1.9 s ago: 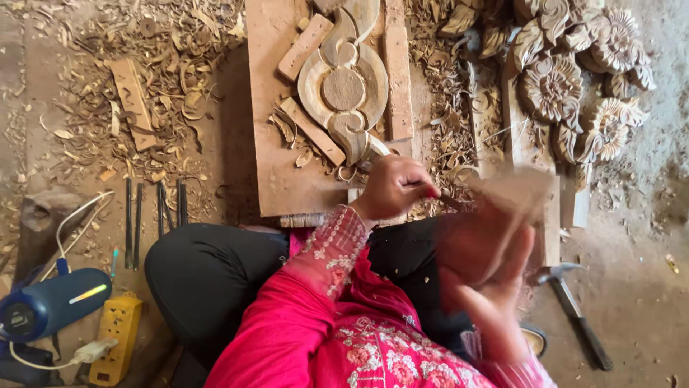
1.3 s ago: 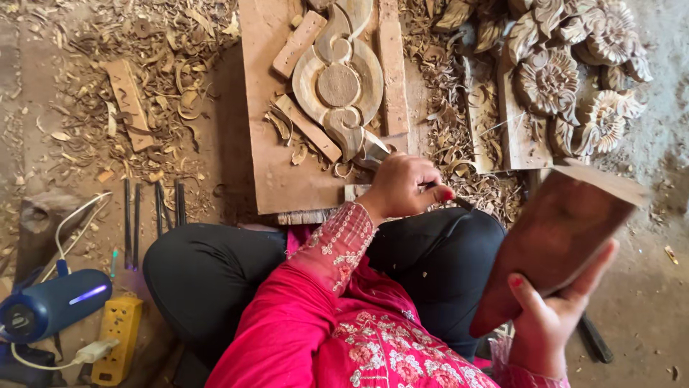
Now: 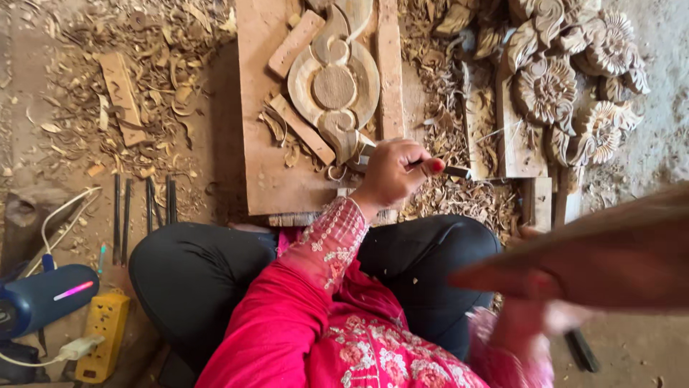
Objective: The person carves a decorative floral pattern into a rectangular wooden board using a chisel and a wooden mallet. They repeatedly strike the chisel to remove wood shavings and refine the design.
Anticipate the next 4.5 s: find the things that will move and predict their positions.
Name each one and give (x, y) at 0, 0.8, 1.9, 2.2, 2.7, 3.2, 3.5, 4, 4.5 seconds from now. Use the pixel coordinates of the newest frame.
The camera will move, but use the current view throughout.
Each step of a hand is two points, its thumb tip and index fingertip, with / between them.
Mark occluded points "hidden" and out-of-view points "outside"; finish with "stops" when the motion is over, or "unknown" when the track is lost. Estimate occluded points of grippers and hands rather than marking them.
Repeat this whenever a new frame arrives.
wooden mallet: (598, 259) (601, 246) (533, 178) (542, 183) (523, 138) (567, 173) (569, 223) (506, 233) (571, 263)
flat metal chisel: (415, 163) (426, 170) (428, 152) (432, 151) (423, 132) (426, 168) (417, 191) (416, 194) (400, 198)
left hand: (442, 172)/(422, 176) (456, 181)/(435, 178) (464, 151)/(443, 162) (469, 150)/(443, 158) (457, 126)/(439, 139) (465, 182)/(440, 181) (450, 201)/(431, 199) (440, 202)/(427, 197) (431, 228)/(413, 217)
right hand: (498, 258)/(570, 204) (566, 281)/(649, 245) (500, 229)/(587, 164) (507, 221)/(586, 161) (500, 185)/(576, 88) (540, 211)/(613, 142) (543, 260)/(609, 201) (464, 282)/(551, 238) (514, 300)/(582, 256)

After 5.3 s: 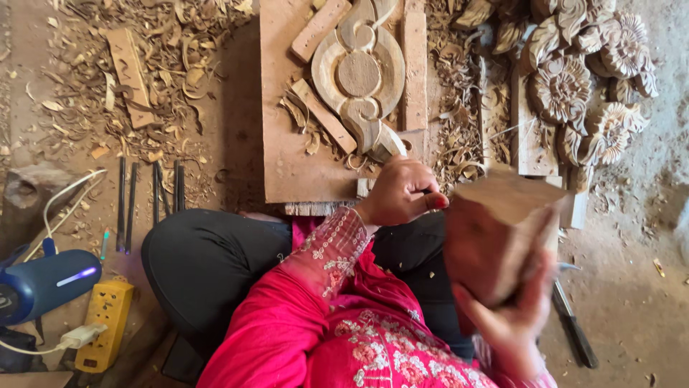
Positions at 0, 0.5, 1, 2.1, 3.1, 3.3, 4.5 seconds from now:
wooden mallet: (497, 239) (476, 243) (535, 244) (499, 214) (533, 182) (523, 186) (438, 252)
flat metal chisel: (418, 185) (411, 179) (424, 193) (416, 172) (425, 151) (423, 151) (393, 179)
left hand: (446, 203)/(428, 199) (431, 191)/(407, 198) (449, 211)/(425, 200) (443, 185)/(429, 182) (458, 158)/(438, 160) (461, 163)/(439, 160) (415, 200)/(396, 206)
right hand: (468, 296)/(504, 264) (441, 295)/(515, 246) (490, 281)/(584, 249) (465, 271)/(533, 212) (500, 237)/(598, 170) (496, 240)/(585, 170) (424, 297)/(477, 272)

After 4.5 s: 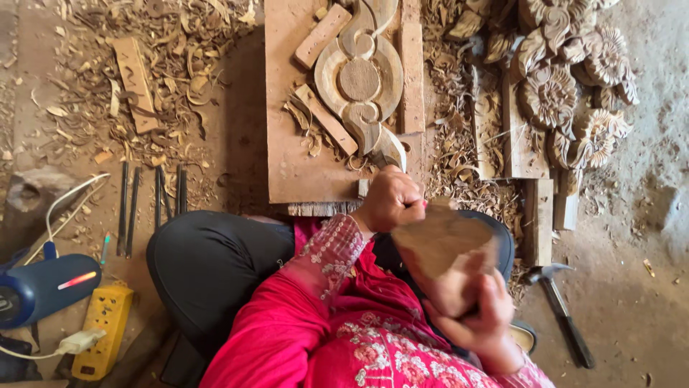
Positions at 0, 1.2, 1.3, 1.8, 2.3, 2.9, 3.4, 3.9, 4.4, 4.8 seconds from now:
wooden mallet: (447, 257) (489, 252) (486, 254) (432, 298) (524, 222) (517, 195) (511, 57) (521, 67) (530, 77) (525, 77)
flat metal chisel: (401, 185) (310, 153) (316, 171) (362, 196) (359, 197) (414, 108) (420, 111) (427, 114) stops
left hand: (423, 206)/(404, 212) (330, 152)/(325, 146) (331, 167)/(327, 159) (371, 181)/(370, 179) (381, 202)/(378, 201) (420, 121)/(414, 111) (421, 122)/(414, 106) (423, 129)/(418, 113) (424, 135)/(420, 121) (421, 139)/(414, 129)
right hand: (433, 302)/(487, 276) (464, 288)/(520, 260) (462, 289)/(517, 260) (456, 338)/(475, 287) (488, 263)/(568, 220) (493, 236)/(564, 185) (512, 111)/(555, 57) (516, 113)/(563, 63) (520, 127)/(580, 65) (515, 137)/(573, 74)

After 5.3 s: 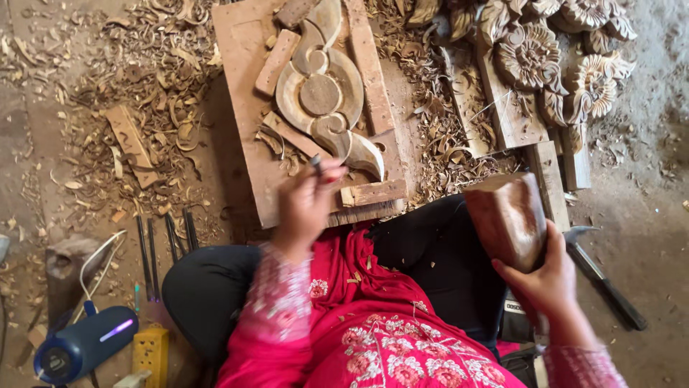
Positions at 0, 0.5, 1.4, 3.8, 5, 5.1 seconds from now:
wooden mallet: (506, 224) (504, 220) (292, 103) hidden (498, 219) (499, 220)
flat metal chisel: (318, 170) (301, 162) (318, 158) (366, 130) (330, 191) (339, 186)
left hand: (330, 168)/(333, 167) (312, 157)/(309, 155) (322, 157)/(318, 152) (372, 134)/(368, 128) (371, 186)/(358, 184) (386, 205)/(370, 190)
right hand: (497, 261)/(544, 218) (491, 259)/(547, 216) (294, 133)/(225, 133) unknown

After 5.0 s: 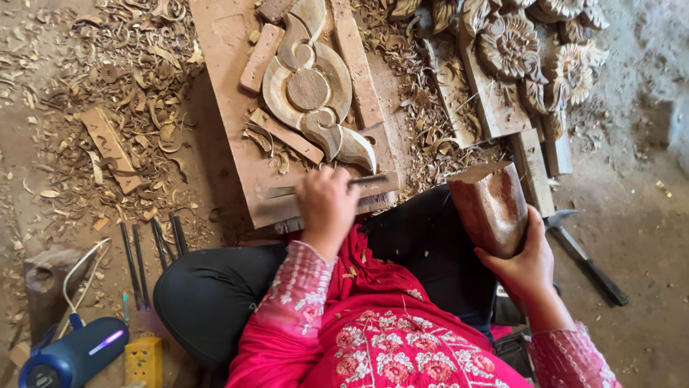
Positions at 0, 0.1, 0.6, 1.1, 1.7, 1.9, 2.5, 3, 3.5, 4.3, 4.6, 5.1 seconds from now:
wooden mallet: (490, 210) (491, 211) (496, 214) (465, 275) (497, 263) (469, 248) (524, 258) (530, 246) (563, 254) (510, 222) (490, 208) (531, 200)
flat metal chisel: (326, 186) (336, 181) (412, 217) (408, 214) (412, 214) (410, 209) (416, 199) (417, 194) (419, 191) (412, 178) (404, 177) (415, 198)
left hand: (366, 181)/(354, 179) (383, 199)/(367, 184) (433, 253)/(422, 239) (431, 243)/(416, 233) (432, 234)/(420, 221) (433, 229)/(420, 219) (445, 221)/(425, 211) (445, 214)/(425, 204) (450, 211)/(430, 200) (448, 195)/(429, 188) (444, 189)/(423, 184) (454, 221)/(429, 212)
right hand: (479, 251)/(530, 206) (479, 251)/(530, 206) (483, 255)/(540, 209) (436, 317)/(462, 271) (444, 302)/(525, 279) (443, 295)/(519, 261) (469, 293)/(547, 251) (464, 276)/(548, 240) (493, 294)/(569, 262) (467, 260)/(556, 218) (465, 253)/(541, 202) (493, 244)/(568, 194)

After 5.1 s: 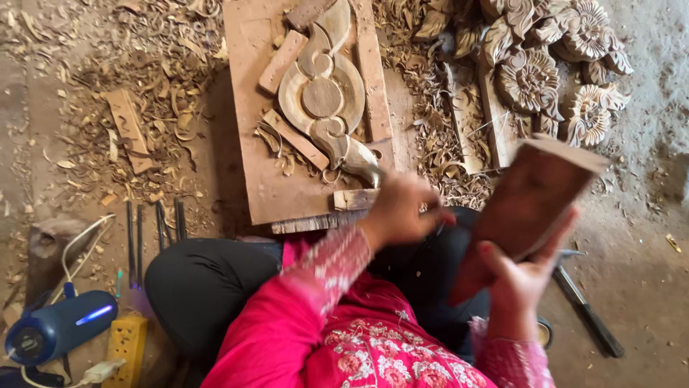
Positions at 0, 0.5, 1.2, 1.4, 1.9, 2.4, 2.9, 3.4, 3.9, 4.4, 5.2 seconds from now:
wooden mallet: (527, 210) (500, 222) hidden hidden hidden hidden hidden hidden hidden (498, 221) (521, 239)
flat metal chisel: (415, 197) (261, 188) (237, 149) (229, 124) (232, 125) (229, 200) (167, 216) (199, 218) (193, 214) (252, 163) (321, 160)
wooden board with carved ornament: (310, 105) (301, 109) (307, 99) (313, 94) (311, 103) (299, 97) (288, 115) (295, 122) (302, 151) (301, 139) (301, 139)
left hand: (449, 222)/(427, 213) (291, 179)/(275, 181) (249, 148)/(241, 144) (237, 126)/(233, 119) (260, 116)/(250, 115) (285, 203)/(245, 178) (227, 220)/(199, 186) (222, 209)/(191, 208) (212, 203)/(186, 215) (262, 173)/(265, 162) (335, 158)/(331, 157)
right hand: (486, 249)/(566, 209) (483, 249)/(526, 218) (393, 19)/outside (393, 6)/(395, 8) (415, 67)/(418, 64) (407, 61)/(413, 61) (400, 132)/(407, 131) (350, 35)/(360, 29) (371, 82)/(383, 80) (499, 210)/(534, 193) (506, 253)/(527, 238)

